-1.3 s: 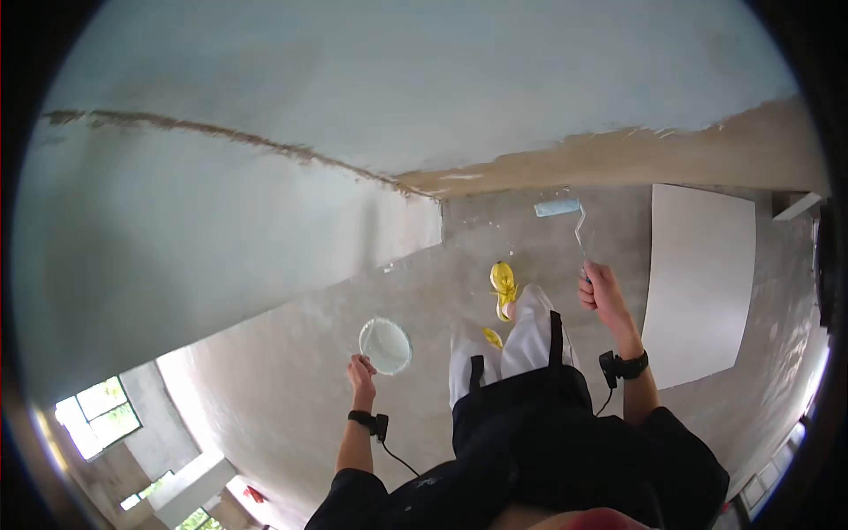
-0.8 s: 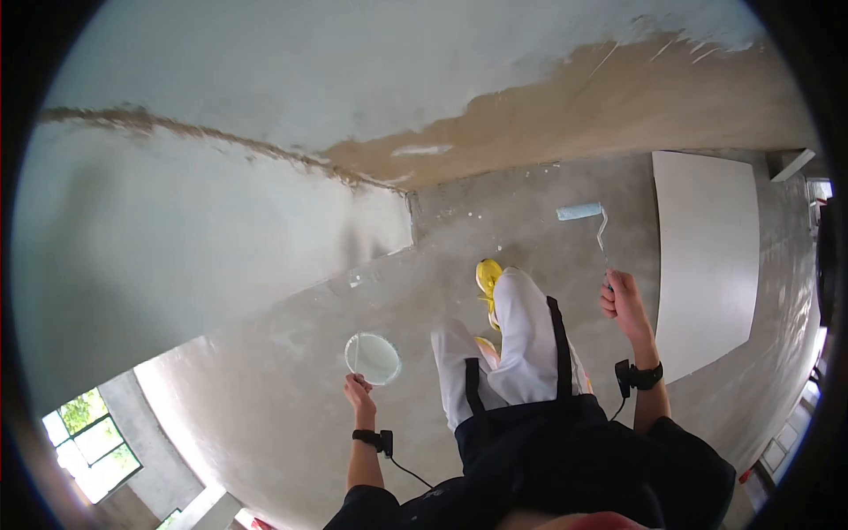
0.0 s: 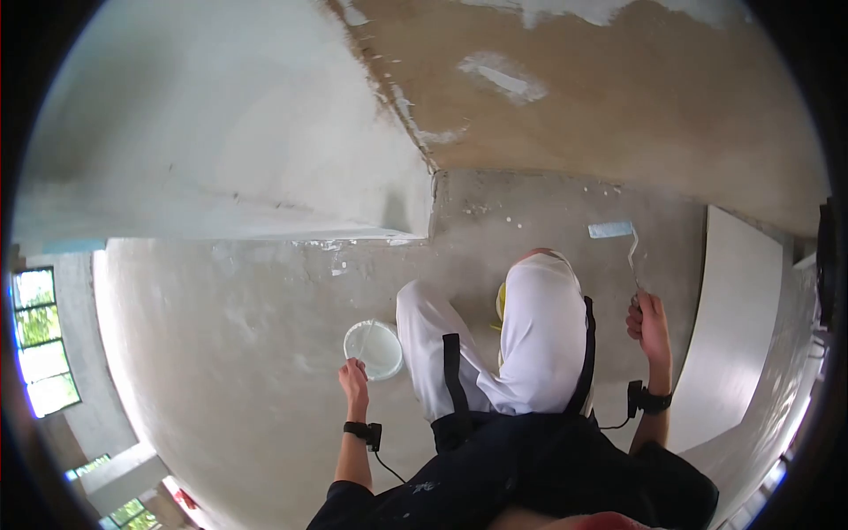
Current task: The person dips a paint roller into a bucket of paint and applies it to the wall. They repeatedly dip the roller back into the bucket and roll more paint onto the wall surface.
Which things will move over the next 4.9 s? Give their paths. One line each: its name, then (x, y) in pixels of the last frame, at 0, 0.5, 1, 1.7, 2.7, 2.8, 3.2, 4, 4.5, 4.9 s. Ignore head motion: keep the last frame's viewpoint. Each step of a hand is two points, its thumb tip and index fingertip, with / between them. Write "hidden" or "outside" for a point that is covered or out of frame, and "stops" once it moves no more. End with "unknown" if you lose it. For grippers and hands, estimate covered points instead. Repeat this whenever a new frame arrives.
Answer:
small paint roller: (633, 246) (742, 251) (764, 174) (709, 166) (743, 176) (751, 157) (686, 62) (634, 95) (664, 148) (669, 166)
white paint bucket: (372, 350) (372, 351) (373, 348) (373, 348) (373, 348) (373, 348) (373, 348) (373, 348) (374, 339) (372, 330)
left hand: (351, 358)/(359, 370) (346, 366)/(356, 375) (345, 390)/(331, 381) (432, 486)/(438, 479) (451, 469)/(455, 463) (451, 462)/(454, 456) (437, 450)/(439, 444) (332, 355)/(314, 343) (346, 330)/(340, 332) (366, 319)/(362, 330)
right hand: (643, 290)/(641, 309) (757, 340)/(747, 353) (796, 304)/(782, 323) (759, 282)/(744, 305) (752, 326)/(735, 341) (746, 323)/(727, 338) (669, 213)/(657, 239) (657, 189)/(651, 217) (673, 220)/(666, 245) (675, 234)/(666, 255)

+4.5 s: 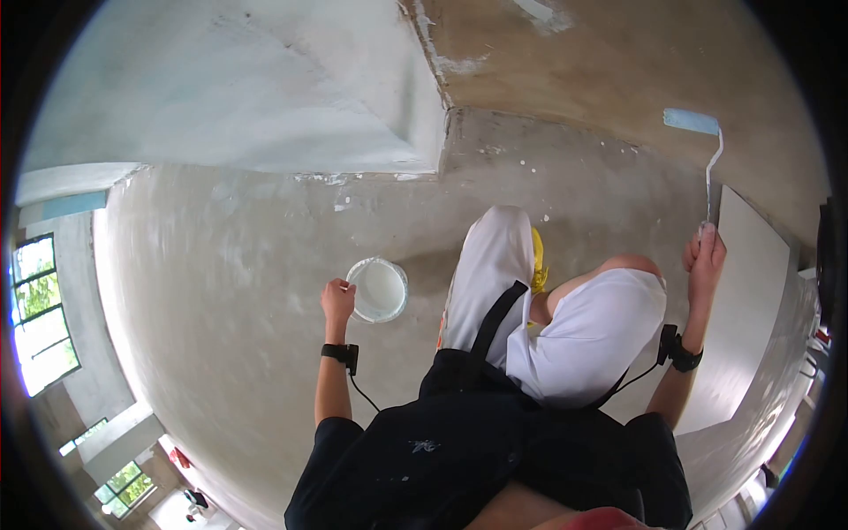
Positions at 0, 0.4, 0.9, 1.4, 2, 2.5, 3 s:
small paint roller: (716, 156) (713, 171) (720, 197) (728, 216) (722, 226) (719, 222) (713, 217)
white paint bucket: (378, 289) (378, 282) (432, 219) (468, 169) (484, 165) stops
left hand: (354, 285)/(347, 287) (379, 275)/(374, 286) (436, 212)/(427, 221) (476, 160)/(465, 163) (467, 147)/(465, 137) (461, 157)/(452, 157) (465, 174)/(446, 176)
right hand: (711, 224)/(700, 245) (707, 235)/(696, 252) (711, 254)/(701, 270) (715, 264)/(706, 280) (707, 272)/(698, 287) (705, 270)/(697, 286) (700, 269)/(694, 285)

